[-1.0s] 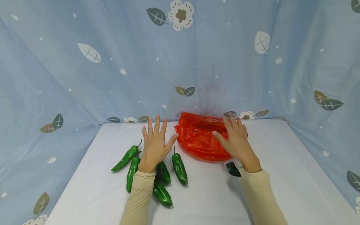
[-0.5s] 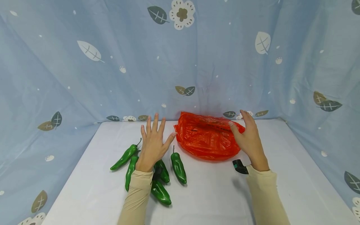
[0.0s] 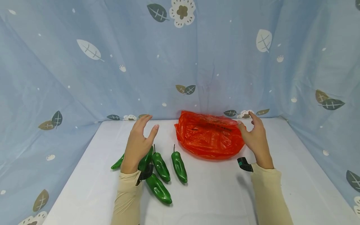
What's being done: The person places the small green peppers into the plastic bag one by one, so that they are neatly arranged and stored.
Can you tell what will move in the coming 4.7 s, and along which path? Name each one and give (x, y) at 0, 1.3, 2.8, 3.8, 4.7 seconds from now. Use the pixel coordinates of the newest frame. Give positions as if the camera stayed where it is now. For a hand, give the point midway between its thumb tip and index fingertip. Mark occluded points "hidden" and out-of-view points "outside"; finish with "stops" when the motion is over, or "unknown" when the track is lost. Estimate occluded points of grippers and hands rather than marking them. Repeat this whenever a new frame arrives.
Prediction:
green pepper: (119, 163) (119, 163) (128, 156) (128, 152) (137, 141)
left hand: (153, 122) (119, 132) (122, 155) (122, 153) (131, 141)
right hand: (246, 117) (245, 130) (243, 134) stops

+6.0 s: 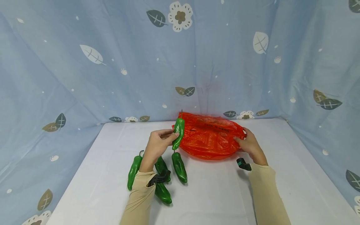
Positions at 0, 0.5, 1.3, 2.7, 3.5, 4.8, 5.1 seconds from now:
green pepper: (178, 133) (196, 133) (209, 134) (222, 138) (224, 141) (223, 144) (222, 144)
left hand: (176, 133) (193, 133) (207, 134) (220, 139) (222, 142) (222, 147) (222, 147)

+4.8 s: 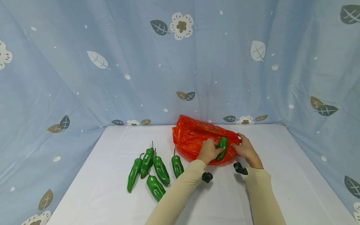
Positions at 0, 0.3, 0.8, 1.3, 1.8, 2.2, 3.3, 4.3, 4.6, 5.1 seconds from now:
left hand: (221, 150) (221, 150) (221, 149) (207, 139) (184, 139) (166, 137) (147, 136) (144, 145) (144, 148) (145, 153)

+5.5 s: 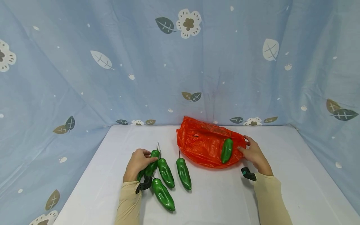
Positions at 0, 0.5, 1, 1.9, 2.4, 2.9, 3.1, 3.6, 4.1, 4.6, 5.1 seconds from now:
green pepper: (152, 163) (152, 162) (151, 158) (155, 154) (161, 154) (169, 149) (173, 147) (183, 142) (191, 140) (200, 139) (206, 140)
left hand: (151, 158) (151, 156) (150, 152) (153, 148) (160, 146) (167, 142) (171, 139) (182, 135) (191, 133) (200, 132) (207, 133)

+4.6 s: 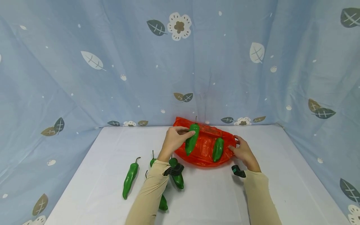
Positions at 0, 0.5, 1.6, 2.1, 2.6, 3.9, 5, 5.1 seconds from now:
green pepper: (192, 139) (198, 139) (205, 142) (207, 145) (209, 145) (210, 148) stops
left hand: (192, 132) (198, 132) (205, 136) (207, 139) (209, 140) (210, 143) (211, 146) (212, 146)

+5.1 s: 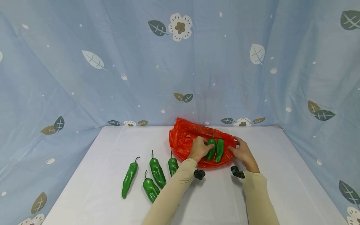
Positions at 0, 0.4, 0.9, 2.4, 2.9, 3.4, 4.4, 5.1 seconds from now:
left hand: (211, 147) (210, 147) (209, 146) (178, 135) (161, 136) (148, 138) (126, 146) (120, 156)

